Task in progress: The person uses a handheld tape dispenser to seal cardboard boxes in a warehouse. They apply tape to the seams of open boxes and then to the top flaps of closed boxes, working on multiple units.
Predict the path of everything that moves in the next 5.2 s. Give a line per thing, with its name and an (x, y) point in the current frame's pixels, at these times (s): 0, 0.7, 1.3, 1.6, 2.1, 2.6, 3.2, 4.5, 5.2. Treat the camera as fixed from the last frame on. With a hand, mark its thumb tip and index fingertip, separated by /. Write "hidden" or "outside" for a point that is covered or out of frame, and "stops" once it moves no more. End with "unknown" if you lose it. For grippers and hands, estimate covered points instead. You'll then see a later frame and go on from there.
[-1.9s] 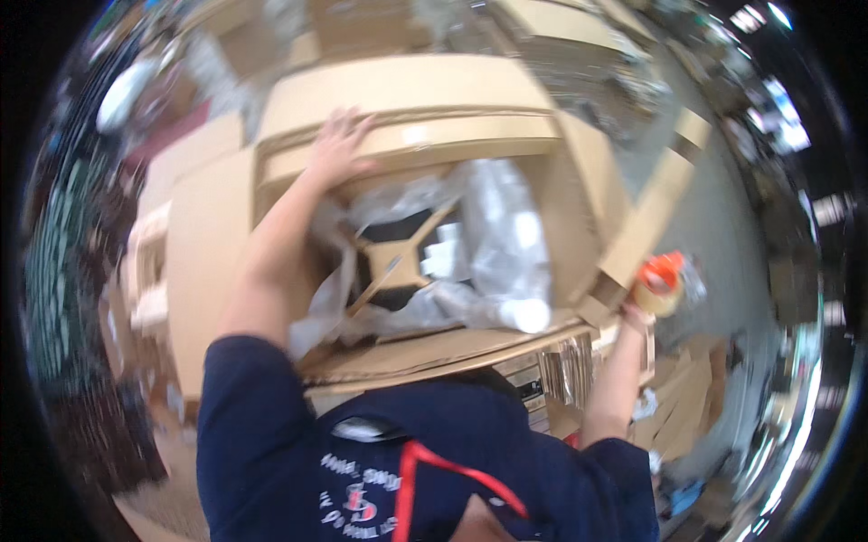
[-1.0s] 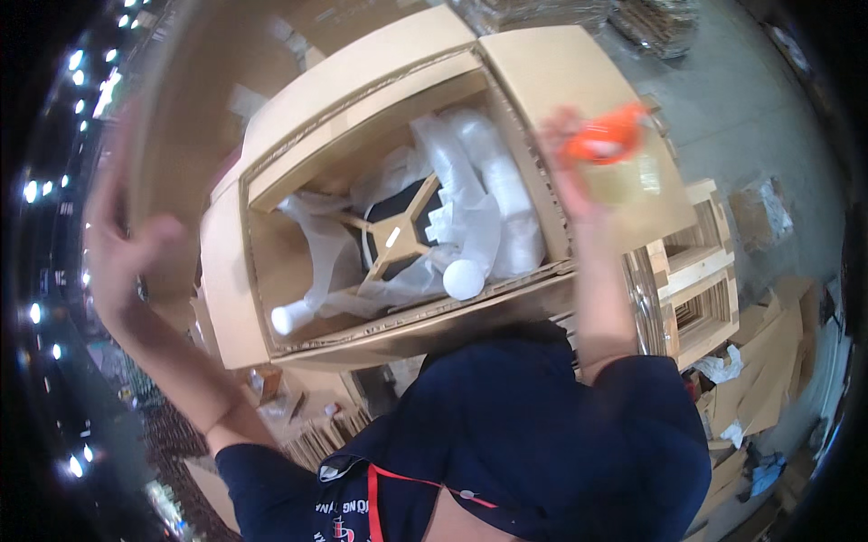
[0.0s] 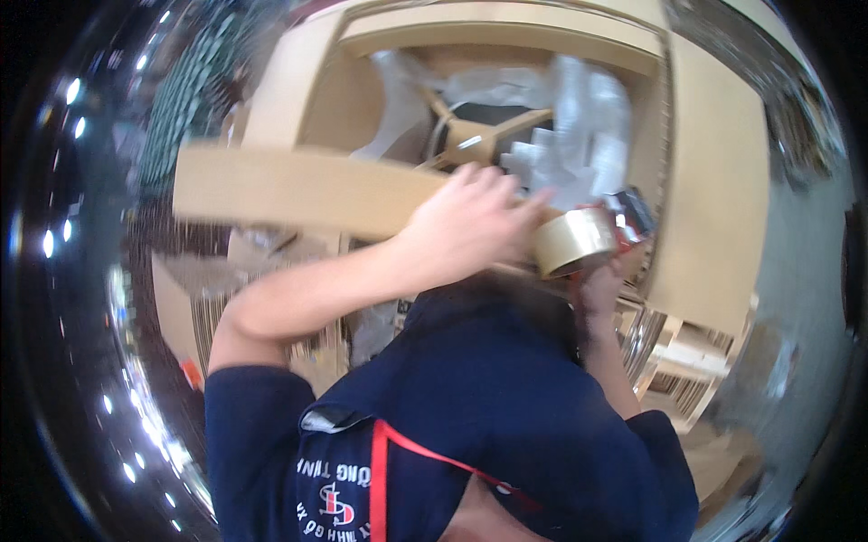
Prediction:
orange tape dispenser with full tape roll: (591, 233) (580, 253) (610, 256) (596, 253) (645, 256) (662, 273) (570, 382) (419, 436) (392, 477)
long folded cardboard spacer: (373, 199) (411, 176) (408, 182) (438, 196) (440, 193) (440, 196) (455, 165) stops
small sealed carton marked EMPTY BOX: hidden hidden hidden hidden hidden hidden (464, 473) (487, 469) (337, 311)
left hand: (516, 249)/(544, 189) (492, 239)/(506, 191) (349, 196)/(380, 171) (365, 201)/(402, 171) (523, 227)/(550, 182) (532, 211)/(544, 182) (447, 319)/(458, 321) (465, 440)/(493, 442) (311, 139)/(341, 72)
right hand: (603, 237)/(592, 214) (574, 239)/(595, 222) (603, 248)/(633, 240) (593, 247)/(626, 237) (646, 258)/(683, 245) (655, 264)/(698, 266) (579, 387)/(601, 387) (430, 435)/(441, 434) (382, 451)/(419, 452)

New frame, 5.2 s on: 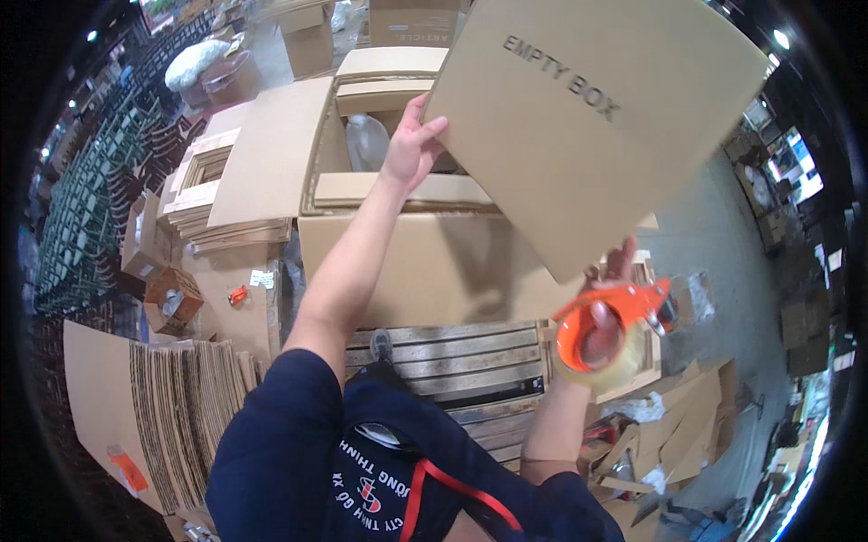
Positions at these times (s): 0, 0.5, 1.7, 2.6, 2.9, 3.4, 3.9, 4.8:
orange tape dispenser with full tape roll: (608, 329) (497, 195) (555, 190) (547, 200) (584, 206) (595, 208) (549, 117) (512, 163)
long folded cardboard spacer: (437, 191) (437, 191) (430, 222) (443, 243) (450, 239) stops
small sealed carton marked EMPTY BOX: (583, 122) (481, 88) (479, 98) (428, 112) (444, 93) (444, 93) (469, 115) (451, 170)
left hand: (445, 117)/(440, 91) (423, 285)/(438, 260) (434, 198)/(405, 160) (409, 209)/(402, 197) (529, 229)/(519, 234) (565, 168)/(541, 145) (490, 129)/(482, 101) (447, 171)/(402, 153)
right hand: (591, 300)/(612, 258) (496, 176)/(487, 168) (545, 152)/(529, 149) (556, 179)/(546, 178) (571, 193)/(571, 193) (587, 190)/(587, 182) (532, 111)/(517, 92) (508, 160)/(515, 149)

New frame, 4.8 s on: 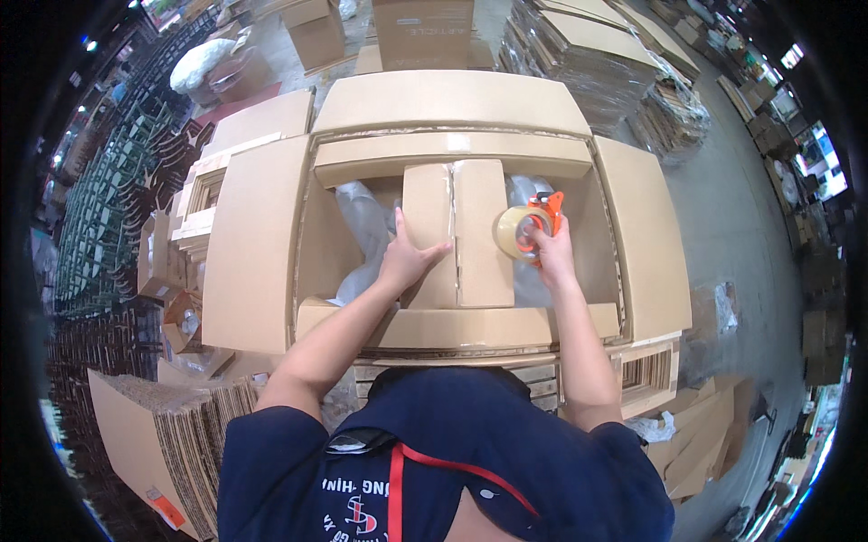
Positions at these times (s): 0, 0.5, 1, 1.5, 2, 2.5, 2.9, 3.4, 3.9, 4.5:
orange tape dispenser with full tape roll: (529, 228) (528, 277) (503, 295) (490, 320) (475, 316) (480, 318) (511, 337) (530, 326) (518, 306) (502, 332)
left hand: (450, 243)/(400, 211) (488, 208)/(493, 236) (493, 240)/(496, 257) (491, 253)/(487, 278) (457, 266)/(476, 287) (439, 295)/(465, 301) (471, 291)/(487, 269) (499, 384)/(513, 309) (513, 378)/(479, 288) (476, 306)/(508, 293)
right hand: (524, 227)/(535, 207) (516, 311)/(536, 272) (487, 320)/(493, 289) (479, 346)/(481, 316) (471, 340)/(464, 313) (469, 348)/(481, 314) (550, 339)/(521, 304) (559, 335)/(542, 296) (543, 314)/(537, 280) (534, 342)/(528, 296)

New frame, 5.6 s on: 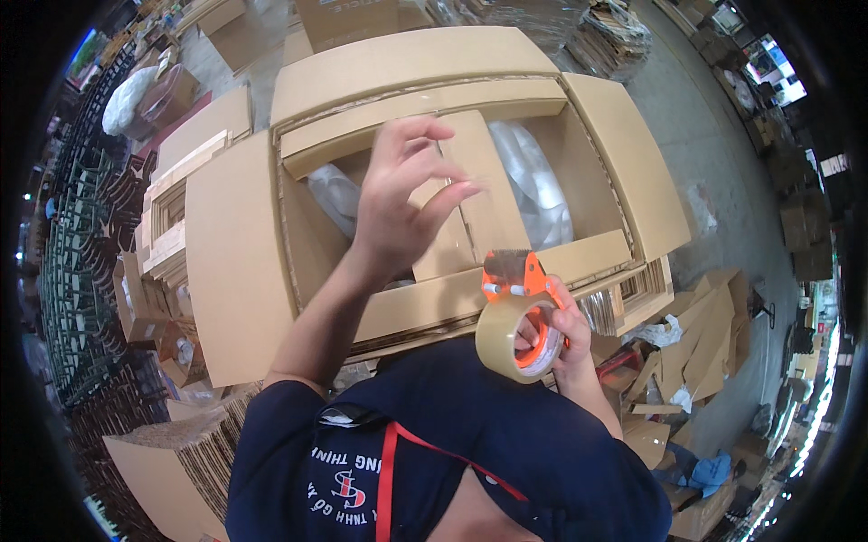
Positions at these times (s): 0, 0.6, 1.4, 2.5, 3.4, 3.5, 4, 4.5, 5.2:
orange tape dispenser with full tape roll: (518, 318) (507, 290) (486, 227) (474, 224) (468, 233) (465, 220) (518, 332) (546, 364) (643, 262)
left hand: (467, 186)/(453, 176) (424, 226)/(447, 224) (430, 58)/(426, 57) (436, 100)/(429, 87) (470, 129)/(441, 95) (474, 136)/(442, 99) (517, 240)/(512, 194) (542, 313)/(546, 267) (522, 323)/(546, 295)
right hand: (557, 312)/(531, 271) (506, 316)/(505, 279) (477, 256)/(486, 221) (477, 244)/(478, 225) (474, 230)/(477, 228) (470, 233)/(475, 232) (519, 347)/(523, 324) (555, 377)/(551, 367) (652, 280)/(654, 236)

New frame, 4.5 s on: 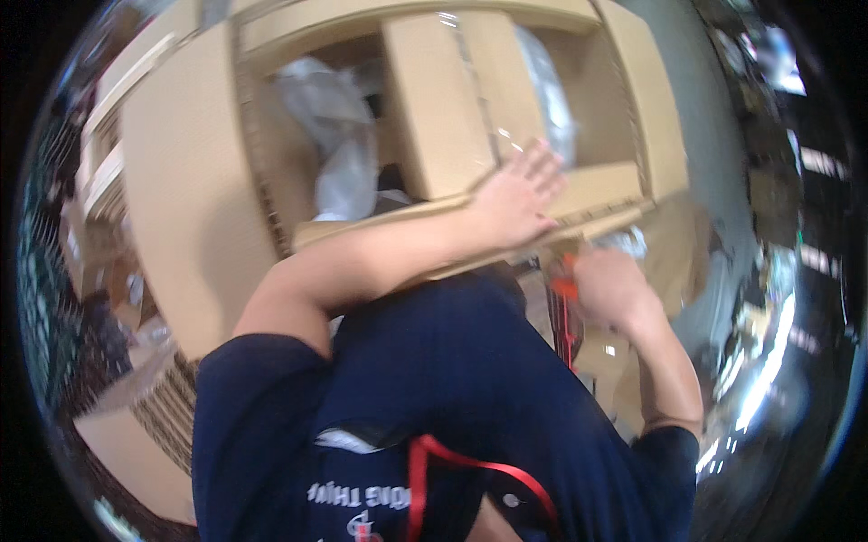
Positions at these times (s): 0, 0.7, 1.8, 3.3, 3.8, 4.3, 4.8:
orange tape dispenser with full tape roll: (564, 276) (668, 193) (228, 211) (225, 237) (223, 265) (178, 258) (199, 231)
orange tape dispenser with nearly empty roll: (216, 520) (216, 520) (216, 520) (308, 387) (332, 400) stops
left hand: (558, 222)/(565, 174) (535, 230)/(560, 202) (169, 458)/(169, 466) (304, 380)/(326, 393) (352, 310)/(363, 312) (199, 390)/(191, 388) (160, 426)/(148, 425)
right hand: (574, 291)/(567, 279) (674, 212)/(682, 173) (239, 226)/(207, 178) (233, 242)/(220, 224) (228, 268)/(209, 260) (188, 265)/(171, 239) (204, 235)/(193, 209)

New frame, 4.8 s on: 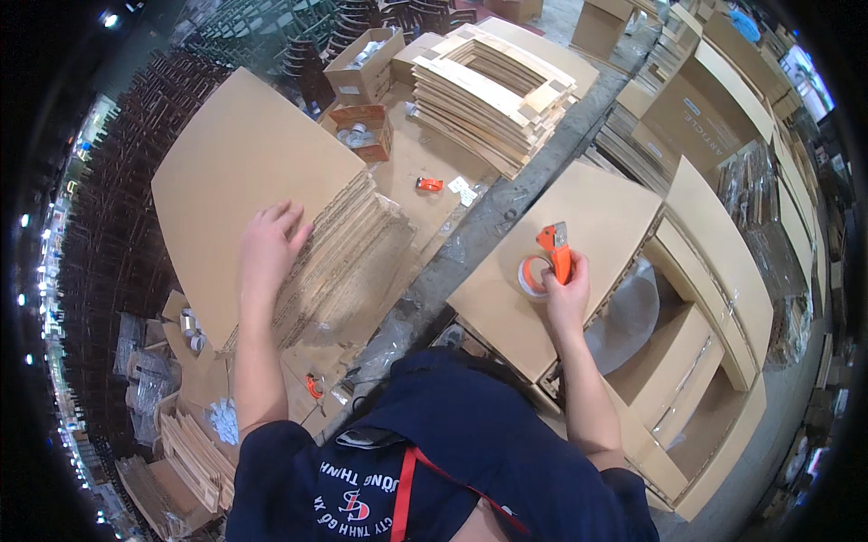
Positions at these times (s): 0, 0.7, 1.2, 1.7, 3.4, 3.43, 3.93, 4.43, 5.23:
orange tape dispenser with full tape roll: (545, 262) (547, 260) (553, 264) (544, 241) (703, 356) (705, 338) (649, 187) (663, 205) (659, 202)
flat cardboard sheet: (244, 183) (245, 191) (243, 207) (324, 266) (671, 345) (671, 345) (671, 345) hidden hidden
large open cardboard carton: (651, 346) (651, 346) (651, 346) (651, 346) (635, 346) (636, 344) (621, 302) (588, 214) (588, 214)
left hand: (306, 228)/(298, 207) (311, 207)/(301, 207) (315, 211)/(313, 209) (403, 316)/(393, 300) (577, 286)/(576, 260) (561, 268)/(558, 242) (557, 317)/(559, 296) (517, 133)/(519, 136) (520, 97)/(518, 99)
right hand: (548, 270)/(560, 251) (542, 267)/(556, 244) (558, 264)/(556, 250) (560, 258)/(537, 201) (699, 370)/(709, 341) (702, 344)/(709, 318) (651, 184)/(658, 177) (657, 200)/(681, 193) (653, 198)/(677, 195)

